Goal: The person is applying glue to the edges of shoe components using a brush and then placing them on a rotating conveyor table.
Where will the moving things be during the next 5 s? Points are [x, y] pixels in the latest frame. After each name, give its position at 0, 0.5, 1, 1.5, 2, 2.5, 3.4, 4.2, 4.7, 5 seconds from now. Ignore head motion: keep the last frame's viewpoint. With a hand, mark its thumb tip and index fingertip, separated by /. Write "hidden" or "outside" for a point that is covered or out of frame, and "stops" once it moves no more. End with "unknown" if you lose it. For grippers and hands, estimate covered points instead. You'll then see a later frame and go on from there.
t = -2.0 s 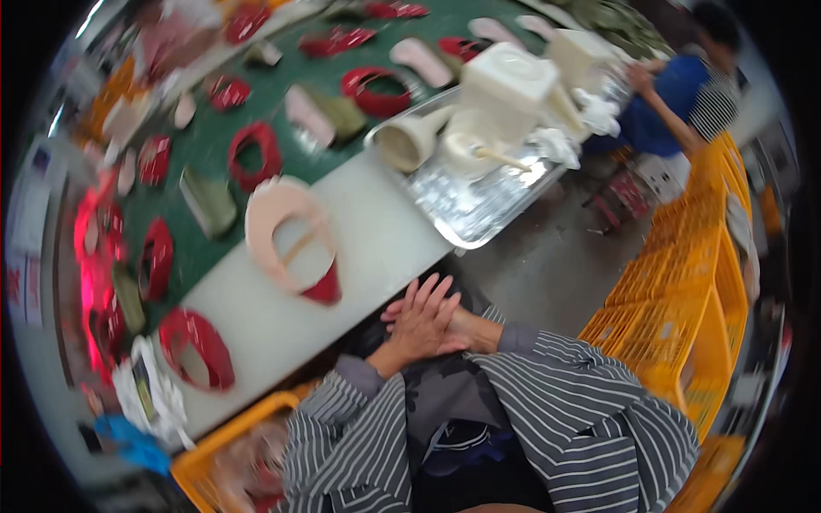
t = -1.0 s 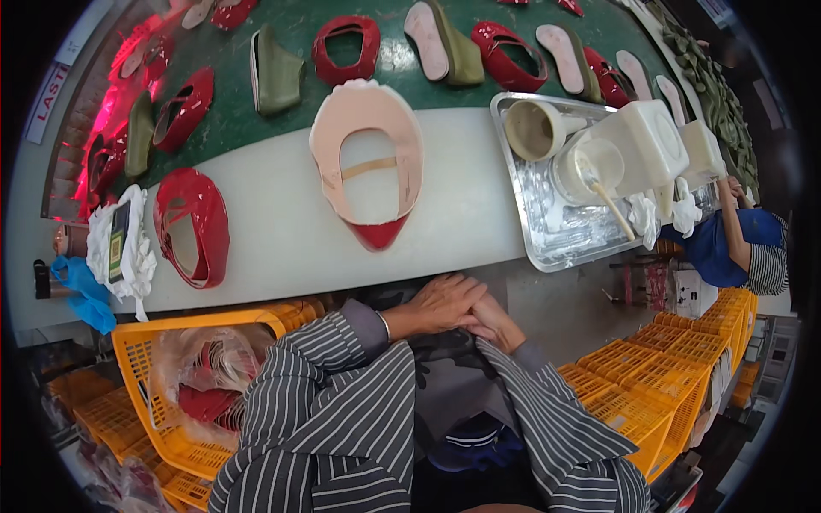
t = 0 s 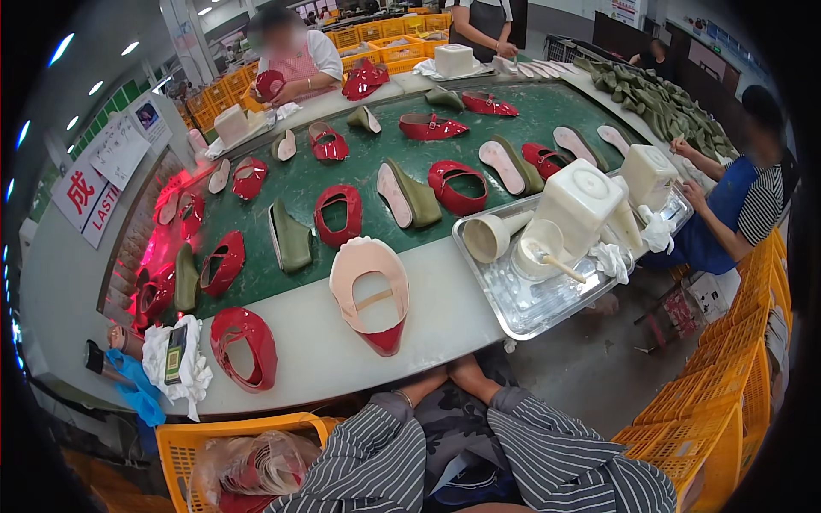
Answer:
left hand: [448, 358]/[448, 347] [446, 361]/[443, 346] [467, 429]/[475, 403] [459, 384]/[456, 359] [471, 400]/[476, 402] outside [493, 413]/[505, 384] [460, 416]/[448, 410] stops
right hand: [448, 364]/[444, 353] [462, 408]/[457, 385] [457, 355]/[454, 337] stops

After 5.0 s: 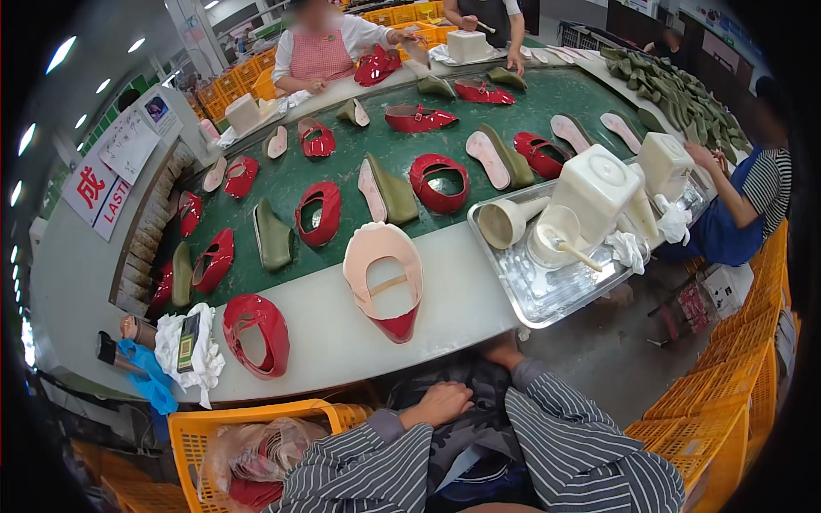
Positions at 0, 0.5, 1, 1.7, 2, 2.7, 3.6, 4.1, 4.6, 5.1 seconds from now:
left hand: [471, 406]/[464, 398] [470, 407]/[453, 399] [469, 407]/[458, 401] [485, 407]/[481, 381] [486, 410]/[486, 389] [482, 411]/[472, 406] [483, 407]/[466, 392] stops
right hand: [472, 341]/[475, 325] [472, 342]/[476, 323] [472, 341]/[475, 324] [475, 341]/[477, 324] [475, 341]/[477, 324] [476, 340]/[478, 325] [479, 339]/[479, 326] [478, 363]/[490, 332] [482, 342]/[491, 323] [487, 331]/[494, 316]

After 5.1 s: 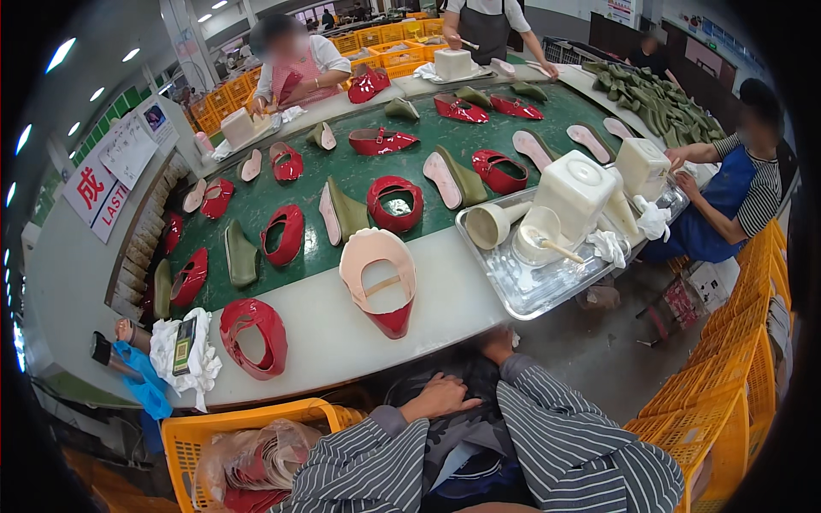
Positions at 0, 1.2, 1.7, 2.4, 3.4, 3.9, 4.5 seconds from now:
right hand: [477, 336]/[483, 322] [486, 349]/[498, 331] [481, 334]/[481, 328] [514, 373]/[513, 366] [469, 344]/[470, 332] [469, 346]/[471, 332] [490, 339]/[491, 321]

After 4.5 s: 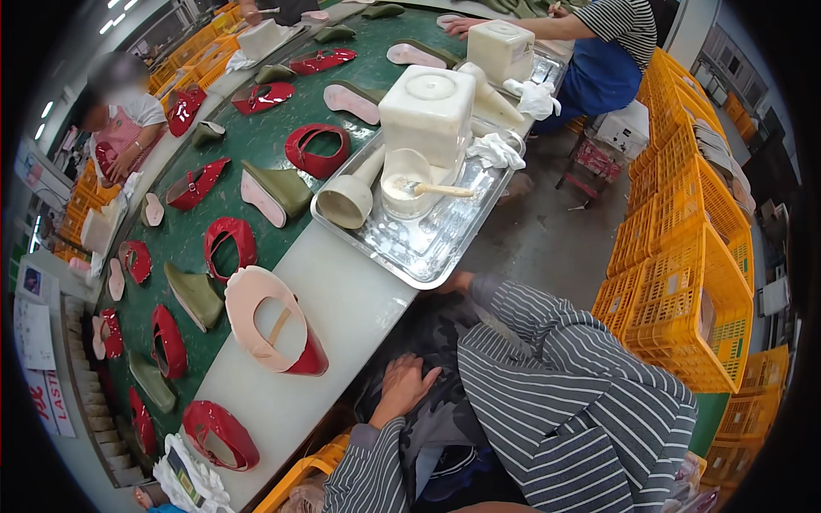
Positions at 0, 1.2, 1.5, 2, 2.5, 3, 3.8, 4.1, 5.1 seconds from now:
red shoe upper with beige lining: [219, 435] [219, 435] [219, 435] [219, 435] [219, 435] [223, 439] [325, 354] [353, 335] [389, 324]
wooden-handled glue brush: [441, 190] [441, 190] [441, 190] [441, 190] [441, 190] [441, 190] [434, 179] [416, 165] [387, 202]
left hand: [438, 370]/[419, 363] [443, 380]/[433, 370] [452, 398]/[448, 380] [454, 390]/[450, 375] [301, 408]/[297, 397] [207, 450]/[202, 442] [292, 337]/[319, 318] [328, 299]/[357, 290] [397, 278]/[416, 286]
right hand: [418, 297]/[409, 278] [406, 289]/[399, 275] [443, 347]/[437, 301] [411, 307]/[406, 288] [428, 277]/[424, 259] [490, 235]/[487, 223] [451, 175]/[445, 164] [421, 170]/[413, 164] [401, 178]/[391, 175]

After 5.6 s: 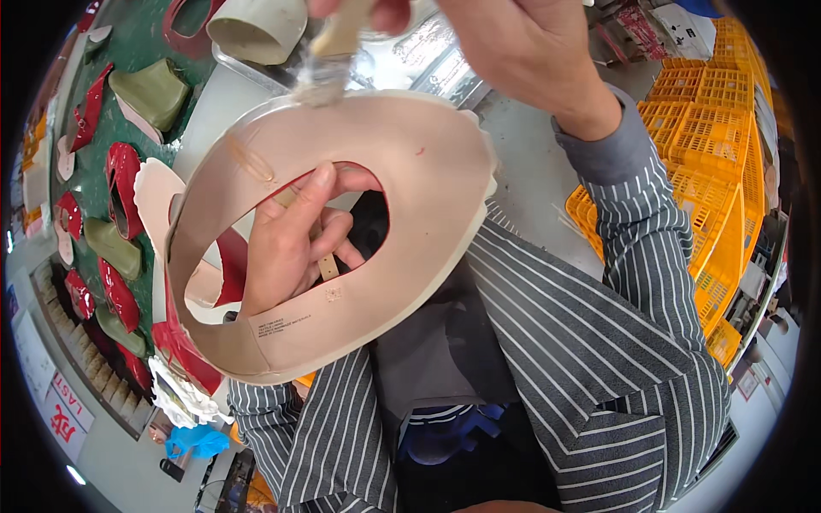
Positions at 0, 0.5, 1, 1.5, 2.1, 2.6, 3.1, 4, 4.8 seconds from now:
red shoe upper with beige lining: [327, 237] [307, 231] [342, 191] [329, 152] [280, 146] [220, 195] [191, 285] [263, 401] [152, 313]
wooden-handled glue brush: [340, 36] [522, 31] [541, 19] [536, 30] [511, 31] [492, 55] [437, 139] [437, 149] [441, 73]
left hand: [329, 162]/[365, 159] [262, 181]/[299, 144] [256, 200]/[308, 127] [233, 204]/[273, 100] [194, 200]/[202, 99] [188, 254]/[155, 140] [237, 283]/[130, 205] [262, 325]/[134, 287] [176, 262]/[123, 226]
right hand: outside [603, 16]/outside [669, 23]/outside outside outside [495, 44]/outside [423, 133]/[435, 95] [418, 176]/[437, 119] [471, 63]/[498, 13]

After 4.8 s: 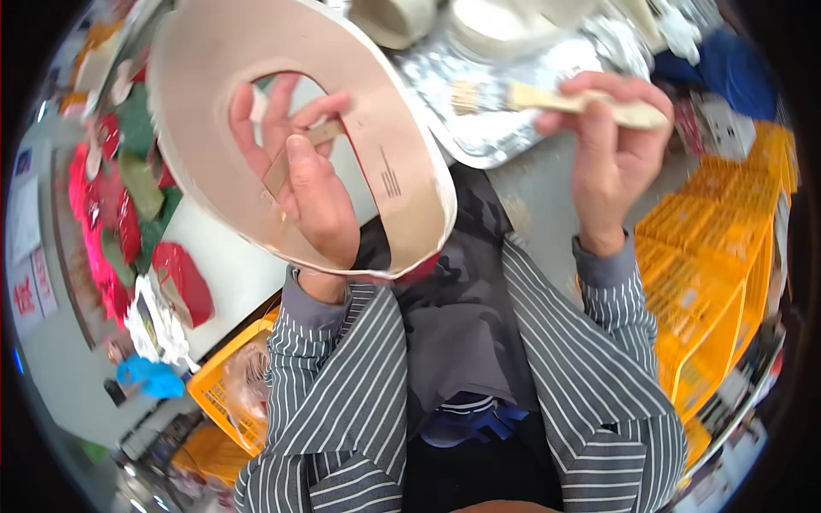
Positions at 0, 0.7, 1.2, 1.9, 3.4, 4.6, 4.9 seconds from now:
red shoe upper with beige lining: [298, 135] [181, 235] [185, 257] stops
red shoe upper with beige lining: [183, 282] [183, 282] [185, 284] [155, 330] [384, 210] [369, 189] [374, 190]
wooden-handled glue brush: [558, 101] [550, 95] [524, 80] [576, 40] [554, 80] [619, 103] [591, 69]
left hand: [285, 141]/[235, 89] [185, 220]/[176, 204] [168, 286]/[152, 272] [127, 336]/[124, 312] [418, 154]/[445, 178] [351, 138]/[400, 121] [347, 152]/[403, 128]
right hand: [591, 99]/[614, 75] [599, 90]/[608, 73] [575, 71]/[586, 54] [599, 47]/[604, 25] [547, 68]/[542, 49] [668, 112]/[650, 83] [664, 88]/[648, 65]

